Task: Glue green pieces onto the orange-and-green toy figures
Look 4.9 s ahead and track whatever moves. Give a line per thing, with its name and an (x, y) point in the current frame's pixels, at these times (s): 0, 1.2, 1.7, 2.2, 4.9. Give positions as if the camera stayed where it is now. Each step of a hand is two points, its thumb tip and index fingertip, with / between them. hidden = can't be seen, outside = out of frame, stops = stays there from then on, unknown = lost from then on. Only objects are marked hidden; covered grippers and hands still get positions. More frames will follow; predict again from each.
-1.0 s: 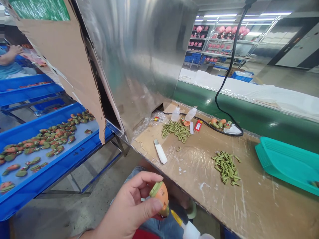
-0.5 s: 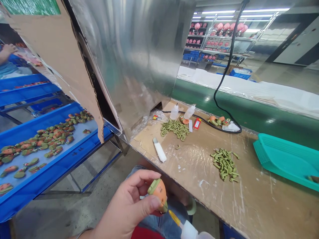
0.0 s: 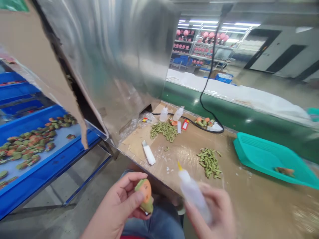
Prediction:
orange-and-green toy figure: (145, 195) (156, 210) (151, 212) (153, 210) (146, 209)
clear glue bottle with yellow nozzle: (194, 195) (179, 163) (179, 163) (179, 163) hidden
small curved green piece: hidden hidden hidden (161, 214) (159, 206)
left hand: (150, 187)/(148, 177) (159, 221)/(157, 190) (154, 230)/(152, 197) (153, 218)/(156, 192) (143, 205)/(147, 192)

